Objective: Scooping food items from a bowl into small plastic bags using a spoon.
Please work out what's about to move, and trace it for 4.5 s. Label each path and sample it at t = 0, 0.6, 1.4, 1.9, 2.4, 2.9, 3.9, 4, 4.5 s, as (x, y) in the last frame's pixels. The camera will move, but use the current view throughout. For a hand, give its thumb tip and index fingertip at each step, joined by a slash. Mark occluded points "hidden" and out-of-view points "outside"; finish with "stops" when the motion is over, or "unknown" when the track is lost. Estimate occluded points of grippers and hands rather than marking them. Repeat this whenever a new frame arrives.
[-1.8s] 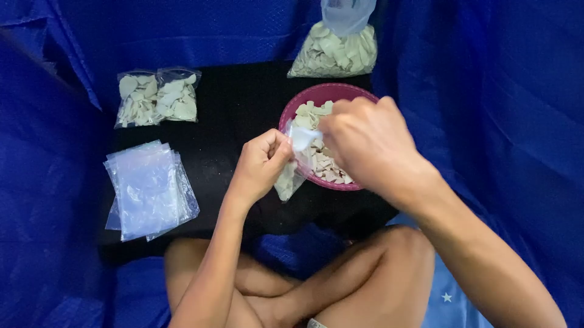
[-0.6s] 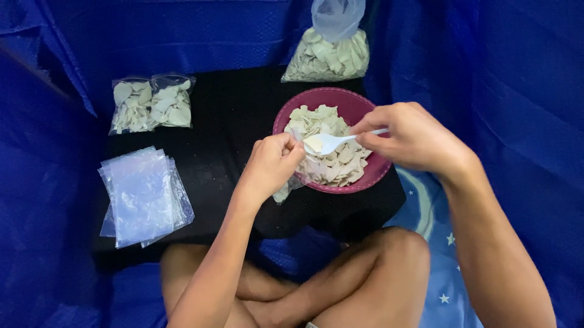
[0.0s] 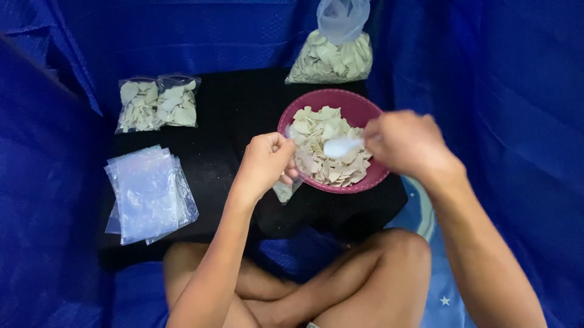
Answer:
white plastic spoon: (358, 144) (372, 140) stops
small clear zip bag partly filled with chips: (287, 173) (285, 169) (266, 158) (230, 149) (247, 162) (230, 154) (244, 170) stops
left hand: (290, 148)/(294, 158) (284, 148)/(291, 156) (255, 148)/(262, 157) (210, 169)/(218, 157) (254, 197)/(233, 165) (231, 183)/(219, 159) (241, 192)/(230, 161) (242, 191)/(235, 166) (243, 191)/(240, 172)
right hand: (375, 145)/(370, 147) (290, 163)/(296, 164) (281, 167)/(281, 168) (258, 148)/(253, 149) (272, 137)/(265, 131) (252, 161)/(249, 144) (242, 174)/(241, 146) (244, 173)/(242, 147) (249, 165)/(244, 159)

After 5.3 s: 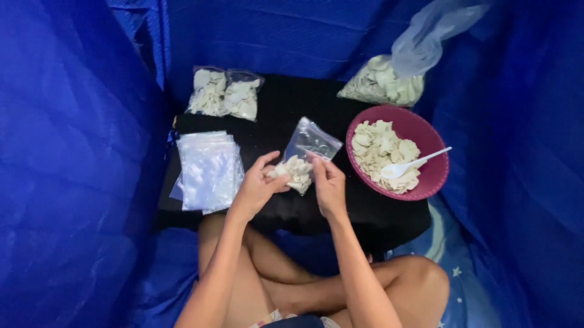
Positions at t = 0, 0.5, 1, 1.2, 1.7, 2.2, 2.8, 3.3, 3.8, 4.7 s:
small clear zip bag partly filled with chips: (304, 158) (281, 165) (282, 164) (283, 164) (275, 162) (276, 162) (284, 165) (289, 163) (293, 154) (325, 172)
left hand: (289, 179)/(278, 154) (256, 163)/(262, 161) (259, 166)/(263, 152) (266, 165)/(266, 153) (269, 162)/(255, 155) (251, 154)/(259, 152) (263, 162)/(267, 157) (269, 161)/(265, 148) (280, 163)/(275, 151) (290, 160)/(299, 159)
right hand: (315, 162)/(309, 153) (308, 165)/(311, 161) (311, 164)/(309, 166) (311, 165)/(309, 167) (308, 166)/(304, 169) (309, 166)/(304, 169) (305, 167)/(302, 165) (311, 163)/(304, 159) (319, 148)/(312, 148) (364, 172)/(348, 171)

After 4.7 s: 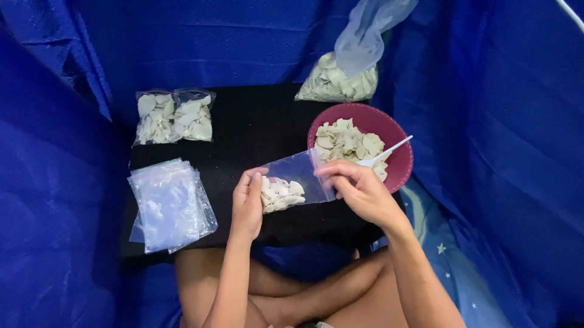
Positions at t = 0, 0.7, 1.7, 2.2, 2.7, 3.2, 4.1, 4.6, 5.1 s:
white plastic spoon: (381, 155) (380, 163) (385, 165) (372, 163) (365, 166) (361, 167) (347, 162) (323, 167) (356, 138)
small pale chip piece: hidden hidden hidden hidden hidden (336, 190) (328, 208) stops
left hand: (258, 174)/(267, 171) (256, 171)/(268, 172) (254, 170)/(267, 172) (256, 169)/(268, 172) (256, 169)/(268, 172) (257, 170)/(269, 172) (276, 175)/(268, 168) (275, 176)/(269, 165) (277, 174)/(269, 157)
right hand: (332, 177)/(317, 177) (386, 164)/(373, 155) (384, 173)/(377, 170) (377, 172)/(366, 165) (370, 173)/(359, 169) (366, 175)/(357, 170) (350, 168)/(344, 166) (333, 172)/(331, 173) (368, 141)/(374, 150)

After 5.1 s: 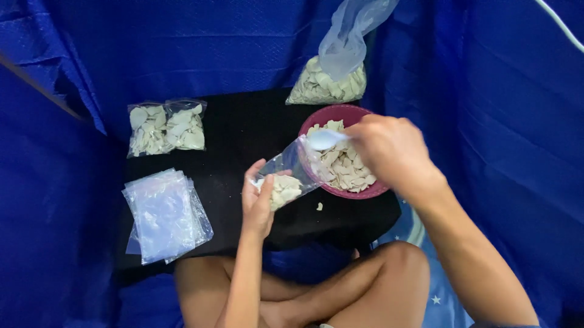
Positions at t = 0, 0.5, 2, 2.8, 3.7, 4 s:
white plastic spoon: (343, 137) (361, 153) stops
small clear zip bag partly filled with chips: (288, 174) (273, 175) (275, 182) stops
small pale chip piece: (319, 207) hidden (310, 168) (294, 169) (283, 175) hidden
left hand: (269, 176)/(261, 160) (249, 174)/(245, 158) (254, 178)/(249, 161) (258, 180)/(251, 163) (253, 181)/(250, 164) (242, 176)/(248, 164)
right hand: (356, 140)/(362, 147) (323, 213)/(315, 209) (315, 166)/(307, 161) (302, 171)/(294, 147) (293, 173)/(287, 148) (293, 166)/(291, 143)

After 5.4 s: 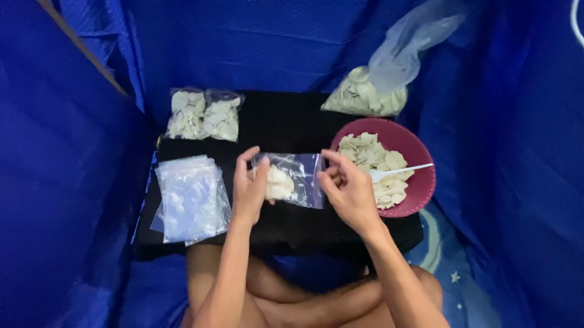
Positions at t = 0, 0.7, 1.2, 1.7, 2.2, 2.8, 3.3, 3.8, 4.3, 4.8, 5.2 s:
small clear zip bag partly filled with chips: (288, 179) (284, 183) (283, 184) (284, 194) (290, 199) (288, 184) (289, 184) (291, 182) (289, 182) (287, 181) (280, 176)
left hand: (266, 159)/(259, 149) (266, 170)/(259, 159) (263, 172)/(258, 159) (269, 184)/(250, 178) (267, 186)/(261, 177) (269, 169)/(256, 157) (274, 172)/(261, 157) (274, 170)/(259, 156) (267, 170)/(255, 156) (261, 160)/(257, 146) (269, 161)/(256, 143)
right hand: (321, 176)/(322, 153) (309, 186)/(302, 172) (309, 186)/(301, 180) (308, 190)/(307, 184) (311, 190)/(314, 172) (314, 189)/(315, 169) (318, 185)/(313, 174) (316, 184)/(309, 176) (316, 184)/(311, 178) (309, 183)/(302, 186) (301, 177)/(306, 167)

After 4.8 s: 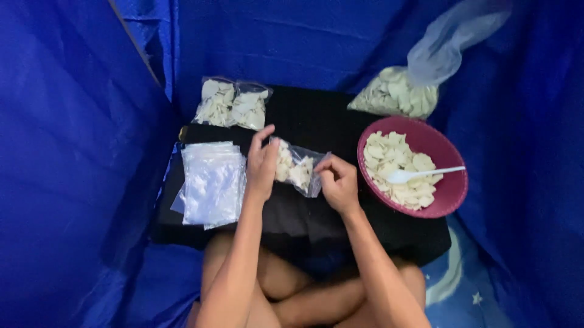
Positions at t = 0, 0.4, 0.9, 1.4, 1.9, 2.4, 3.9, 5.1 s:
small clear zip bag partly filled with chips: (298, 167) (292, 161) (295, 170) (302, 168) (302, 149) (306, 148) (311, 165) (326, 176)
left hand: (274, 142)/(272, 128) (282, 144)/(270, 125) (290, 156)/(274, 136) (283, 149)/(279, 135) (286, 132)/(276, 116) (287, 134)/(274, 117) (291, 151)/(277, 151) (305, 163)/(295, 143)
right hand: (322, 172)/(314, 173) (314, 163)/(320, 153) (323, 158)/(329, 154) (329, 154)/(337, 148) (316, 153)/(324, 148) (332, 154)/(317, 142) (340, 157)/(327, 148) (435, 181)/(428, 175)

